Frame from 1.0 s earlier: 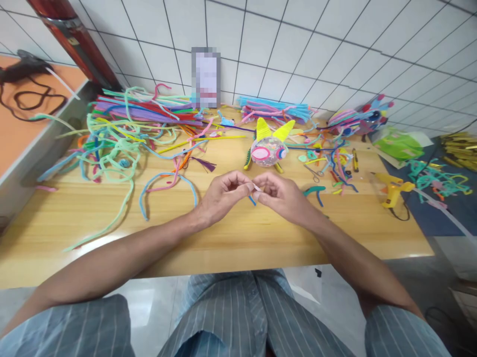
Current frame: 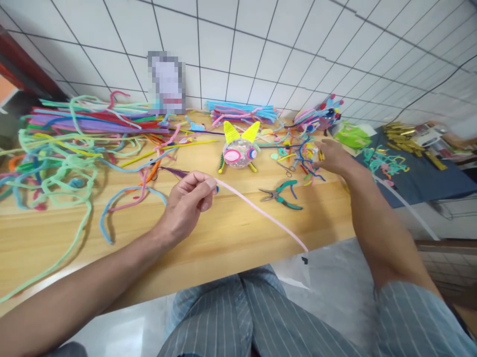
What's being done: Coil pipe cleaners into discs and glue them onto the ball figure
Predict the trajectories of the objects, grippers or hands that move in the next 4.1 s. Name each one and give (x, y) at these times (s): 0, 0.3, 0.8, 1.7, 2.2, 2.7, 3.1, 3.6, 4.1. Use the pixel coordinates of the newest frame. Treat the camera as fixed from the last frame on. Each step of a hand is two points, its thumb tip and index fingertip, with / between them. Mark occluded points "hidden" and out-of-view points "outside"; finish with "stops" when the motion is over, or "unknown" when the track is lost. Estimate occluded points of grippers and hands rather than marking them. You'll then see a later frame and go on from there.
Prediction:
pink pipe cleaner with coiled end: (257, 207) (250, 196) (233, 193) (220, 187) (228, 197) (234, 206) (243, 211) (234, 214) (235, 209)
left hand: (217, 181)/(210, 188) (224, 190)/(219, 194) (227, 196)/(227, 196) (218, 179)/(216, 189) (230, 196)/(224, 201) (224, 186)/(218, 192) (231, 199)/(225, 204) (228, 200)/(224, 207) (231, 207)/(226, 212)
right hand: (310, 155)/(313, 146) (287, 163)/(284, 165) (240, 191)/(240, 195) (224, 190)/(224, 195) (236, 197)/(236, 202) (223, 191)/(229, 198) (230, 202)/(238, 208) (227, 205)/(240, 212) (236, 211)/(244, 217)

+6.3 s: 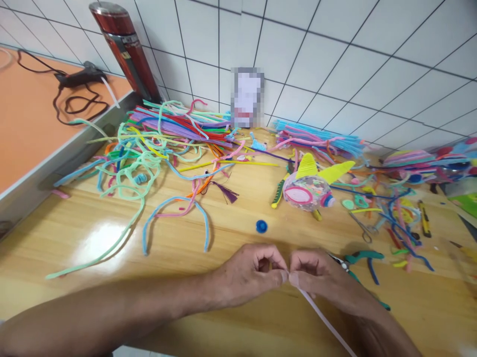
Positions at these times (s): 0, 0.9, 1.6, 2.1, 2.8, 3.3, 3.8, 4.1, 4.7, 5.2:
pink pipe cleaner with coiled end: (304, 295) (304, 285) (296, 289) (296, 304) (304, 310) (305, 305) (300, 308) (286, 308) (305, 303) (298, 297)
left hand: (290, 280)/(280, 280) (290, 258)/(283, 257) (288, 253)/(276, 256) (296, 267)/(275, 264) (293, 271)/(276, 265) (292, 262)/(276, 261) (299, 270)/(275, 261) (292, 263)/(276, 260) (292, 274)/(275, 266) (289, 255)/(275, 255)
right hand: (285, 274)/(301, 285) (286, 261)/(295, 273) (281, 262)/(284, 268) (281, 269)/(287, 275) (285, 276)/(291, 279) (284, 267)/(286, 271) (281, 271)/(286, 274) (277, 268)/(283, 273) (283, 273)/(287, 274) (279, 267)/(281, 269)

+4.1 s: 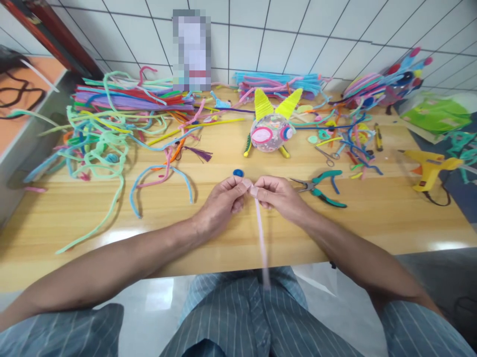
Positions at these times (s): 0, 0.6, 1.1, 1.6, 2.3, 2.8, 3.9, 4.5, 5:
pink pipe cleaner with coiled end: (259, 216) (274, 210) (269, 208) (275, 206) (271, 202) (264, 208) (254, 212) (271, 207) (263, 208)
left hand: (255, 181)/(248, 188) (260, 191)/(249, 194) (254, 178)/(247, 186) (257, 186)/(247, 189) (253, 177)/(246, 188) stops

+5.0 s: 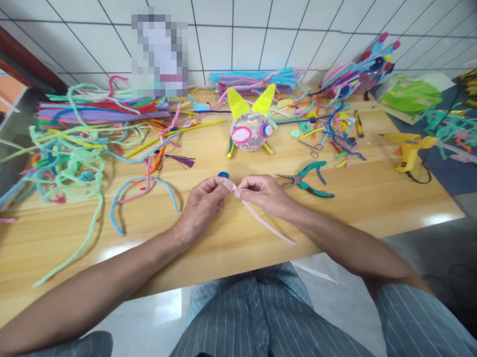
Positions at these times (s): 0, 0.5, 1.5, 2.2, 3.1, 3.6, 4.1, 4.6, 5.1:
pink pipe cleaner with coiled end: (250, 209) (259, 205) (264, 191) (257, 171) (258, 168) (263, 174) (280, 169) (298, 175) (291, 185)
green-handled pliers: (304, 180) (304, 180) (304, 180) (306, 179) (359, 177) (340, 245) (311, 184) (323, 182) (323, 182)
left hand: (236, 183)/(231, 190) (237, 184)/(234, 190) (239, 188)/(234, 191) (236, 191)/(232, 189) (239, 183)/(233, 187) (247, 186)/(237, 191) (263, 184)/(251, 189) (279, 191)/(270, 197) (271, 186)/(262, 193)
right hand: (232, 194)/(240, 200) (243, 193)/(245, 199) (309, 187)/(307, 169) (305, 184)/(302, 171) (368, 176)/(323, 176) (352, 242)/(310, 234) (290, 196)/(285, 178) (282, 185)/(275, 187) (274, 188)/(267, 188)

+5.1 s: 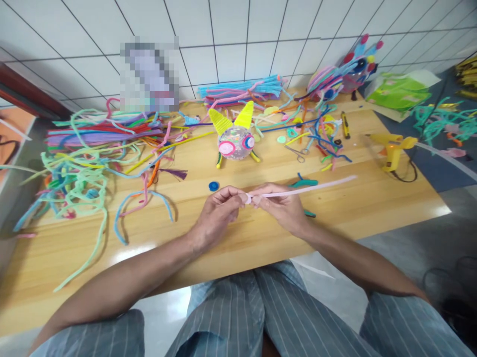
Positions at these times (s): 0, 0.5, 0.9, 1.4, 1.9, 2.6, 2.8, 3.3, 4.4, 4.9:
pink pipe cleaner with coiled end: (268, 195) (262, 196) (264, 189) (256, 195) (259, 187) (259, 188) (261, 187) (257, 182) (249, 172) (255, 183)
green-handled pliers: (302, 188) (302, 188) (302, 188) (302, 188) (302, 188) (302, 188) (302, 188) (289, 198) (271, 205) (259, 198)
left hand: (249, 197)/(244, 203) (244, 190)/(240, 197) (247, 197)/(242, 200) (238, 187)/(235, 194) (242, 191)/(239, 196) (245, 189)/(241, 198) (248, 194)/(243, 198) (242, 189)/(241, 194) (236, 182)/(234, 187) (243, 191)/(243, 196)
right hand: (253, 199)/(248, 198) (249, 193)/(243, 195) (247, 194)/(245, 193) (242, 194)/(237, 193) (245, 190)/(245, 190) (245, 189)/(245, 190) (246, 189)/(247, 189) (287, 210)/(284, 184) (270, 219)/(264, 206) (260, 209)/(247, 191)

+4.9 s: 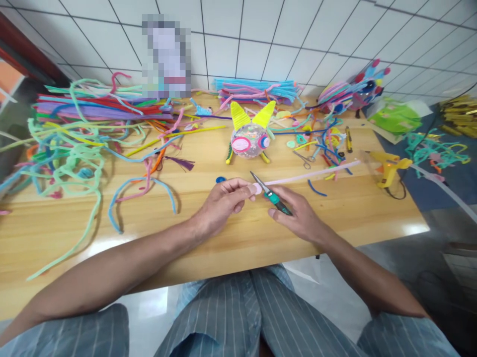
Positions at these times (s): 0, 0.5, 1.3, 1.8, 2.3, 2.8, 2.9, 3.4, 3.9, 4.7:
pink pipe cleaner with coiled end: (272, 182) (273, 186) (267, 176) (273, 187) (270, 184) (271, 190) (271, 190) (259, 197) (259, 197) (260, 201)
green-handled pliers: (273, 198) (271, 200) (298, 186) (317, 184) stops
left hand: (261, 189)/(257, 194) (263, 193)/(259, 198) (256, 186)/(253, 190) (262, 195)/(257, 200) (264, 209)/(262, 215) (262, 199)/(257, 204) (261, 199)/(257, 203) (263, 197)/(258, 200) (264, 198)/(259, 204) (261, 201)/(257, 206)
right hand: (269, 209)/(258, 190) (271, 209)/(259, 197) (300, 194)/(291, 178) (277, 189)/(272, 186) (262, 195)/(267, 199) (270, 190)/(271, 194) (272, 190)/(271, 193) (286, 177)/(290, 179) (263, 196)/(263, 199) (264, 202)/(263, 202)

